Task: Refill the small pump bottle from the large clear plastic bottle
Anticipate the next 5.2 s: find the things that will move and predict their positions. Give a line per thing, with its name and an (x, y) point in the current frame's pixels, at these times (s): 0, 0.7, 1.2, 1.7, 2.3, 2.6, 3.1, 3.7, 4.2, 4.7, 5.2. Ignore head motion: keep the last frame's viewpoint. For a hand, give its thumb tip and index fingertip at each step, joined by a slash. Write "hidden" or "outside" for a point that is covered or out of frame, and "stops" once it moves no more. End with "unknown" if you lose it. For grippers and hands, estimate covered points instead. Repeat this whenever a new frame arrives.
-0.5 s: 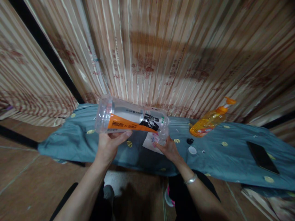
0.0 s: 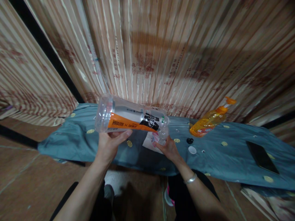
left hand: (137, 130)/(124, 112) (136, 130)/(125, 113) (136, 129)/(126, 116) (136, 128)/(127, 117) (136, 127)/(128, 117) (134, 126)/(127, 118) (134, 126)/(128, 123) (136, 127)/(129, 115) (136, 126)/(127, 112) stops

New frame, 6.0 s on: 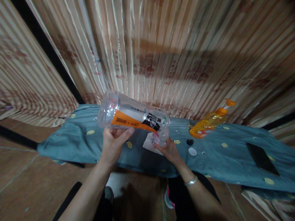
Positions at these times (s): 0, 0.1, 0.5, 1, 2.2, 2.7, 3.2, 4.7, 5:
large clear plastic bottle with orange label: (133, 115) (133, 115) (133, 114) (133, 114) (132, 112) (132, 112) (131, 111) stops
left hand: (137, 128)/(130, 120) (137, 127)/(130, 120) (139, 126)/(129, 115) (139, 127)/(129, 113) (139, 127)/(129, 121) stops

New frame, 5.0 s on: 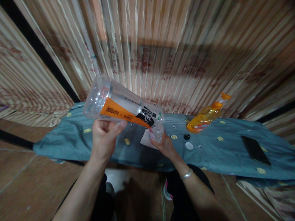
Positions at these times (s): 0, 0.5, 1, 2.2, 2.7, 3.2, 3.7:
large clear plastic bottle with orange label: (124, 104) (124, 104) (124, 104) (123, 102) (124, 103) (124, 112) (125, 119)
left hand: (132, 120)/(121, 115) (133, 120)/(122, 118) (133, 119)/(122, 118) (135, 119)/(121, 117) (135, 118)/(121, 116) (127, 120)/(121, 118) (122, 123)/(119, 125)

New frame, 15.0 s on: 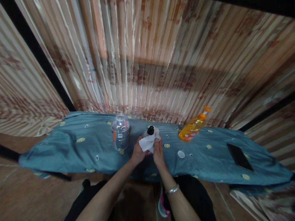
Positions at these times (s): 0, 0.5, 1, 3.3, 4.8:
small clear bottle with pink label: (149, 142) (149, 140) (149, 140) (151, 141) (143, 137)
black pump cap: (151, 130) (151, 123) (155, 126) (150, 124) (143, 121)
white paper tissue: (148, 142) (153, 152) (151, 158) (161, 136) (164, 154)
right hand: (156, 138)/(151, 133) (153, 139)/(142, 140) (149, 148)/(145, 154) (157, 133)/(151, 136) (144, 153)/(151, 136)

